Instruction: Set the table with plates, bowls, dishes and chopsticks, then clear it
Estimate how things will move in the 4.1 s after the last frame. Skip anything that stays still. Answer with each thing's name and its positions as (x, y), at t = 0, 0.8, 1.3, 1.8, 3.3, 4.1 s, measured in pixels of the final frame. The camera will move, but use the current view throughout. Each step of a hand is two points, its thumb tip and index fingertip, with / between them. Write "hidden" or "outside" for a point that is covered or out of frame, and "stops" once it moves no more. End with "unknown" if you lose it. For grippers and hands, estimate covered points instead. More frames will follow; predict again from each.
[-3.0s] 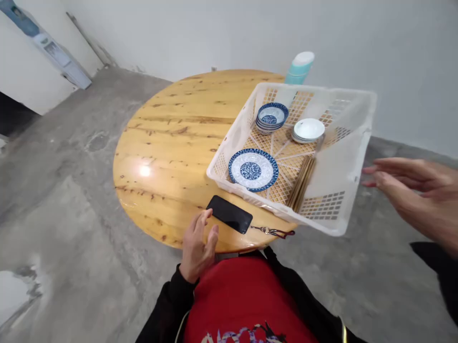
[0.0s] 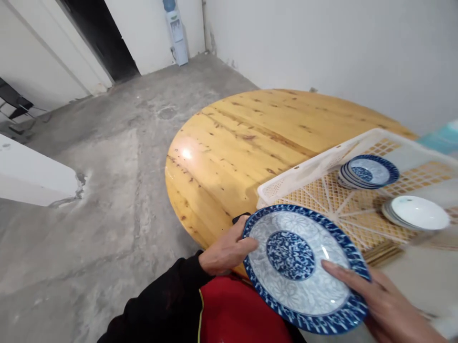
blue and white patterned plate: (299, 264) (132, 252) (142, 198) (148, 169) (187, 133) (243, 125)
left hand: (262, 247)/(269, 224) (119, 243)/(130, 235) (132, 192)/(140, 190) unknown
right hand: (318, 259)/(305, 245) (138, 249)/(148, 243) (146, 192)/(153, 193) (155, 166)/(161, 169) (188, 135)/(193, 140) (242, 135)/(244, 136)

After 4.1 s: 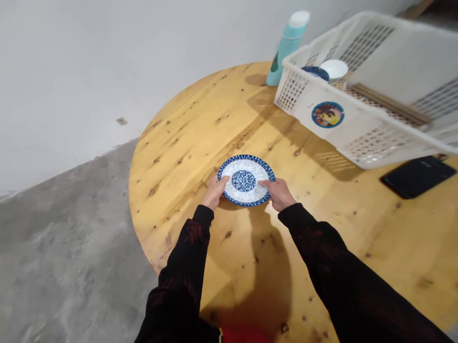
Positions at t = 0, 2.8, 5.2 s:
blue and white patterned plate: (245, 180) (279, 211) hidden
right hand: (257, 183)/(259, 181) (326, 228)/(321, 231) (382, 306)/(373, 300)

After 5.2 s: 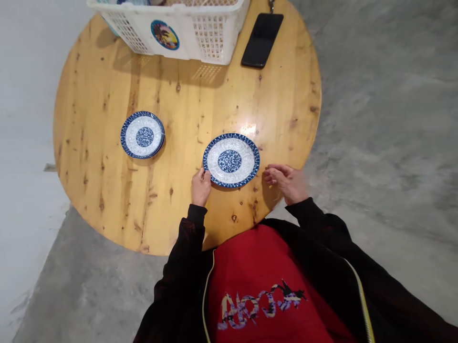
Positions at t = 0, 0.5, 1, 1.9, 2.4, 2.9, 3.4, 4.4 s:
right hand: (267, 168)/(267, 168) (252, 166)/(251, 167) (264, 164)/(262, 167) (281, 174)/(279, 175) (248, 166)/(251, 171) (254, 164)/(250, 169) (268, 176)/(261, 180) (221, 281)/(220, 271)

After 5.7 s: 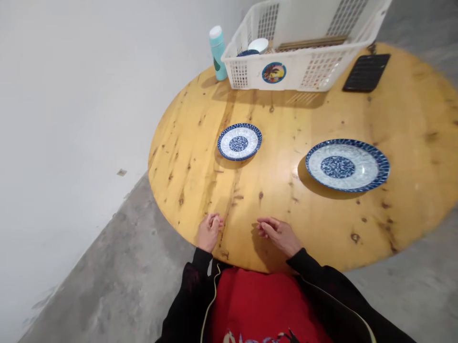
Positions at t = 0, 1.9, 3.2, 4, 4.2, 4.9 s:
blue and white patterned plate: (240, 142) (238, 130) (232, 199) stops
right hand: (260, 224)/(257, 223) (253, 147)/(257, 142) (237, 218)/(245, 222) (244, 220)/(248, 222) (244, 220)/(248, 222) (244, 216)/(248, 218)

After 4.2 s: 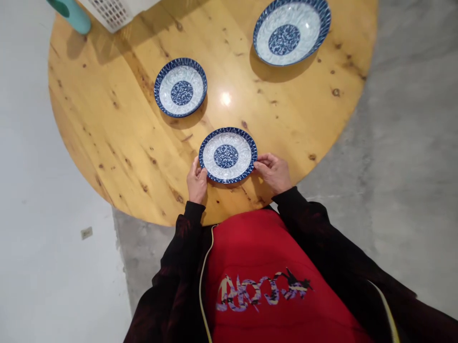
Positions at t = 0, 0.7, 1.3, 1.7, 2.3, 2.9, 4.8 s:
left hand: (208, 165)/(200, 155) (207, 162)/(199, 152) (205, 164)/(198, 152) (199, 182)/(193, 173) (208, 254)/(205, 243) (170, 262)/(172, 249) unknown
right hand: (252, 164)/(254, 162) (248, 160)/(251, 159) (245, 158)/(248, 156) (288, 186)/(288, 182) (270, 239)/(267, 231) (225, 249)/(225, 243) (202, 104)/(204, 107)

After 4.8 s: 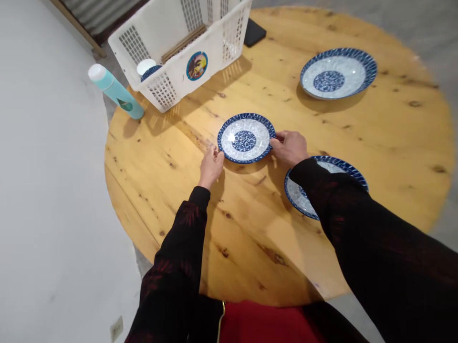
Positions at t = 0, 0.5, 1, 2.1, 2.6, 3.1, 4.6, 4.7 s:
blue and white patterned plate: (245, 138) (249, 136) (247, 137) (211, 204) (198, 200) stops
right hand: (271, 139)/(269, 142) (276, 138)/(275, 137) (274, 145)/(280, 141) (229, 218)/(239, 216) (213, 216)/(222, 214) (220, 228)/(227, 225) (255, 305)/(257, 298) (259, 308)/(258, 299)

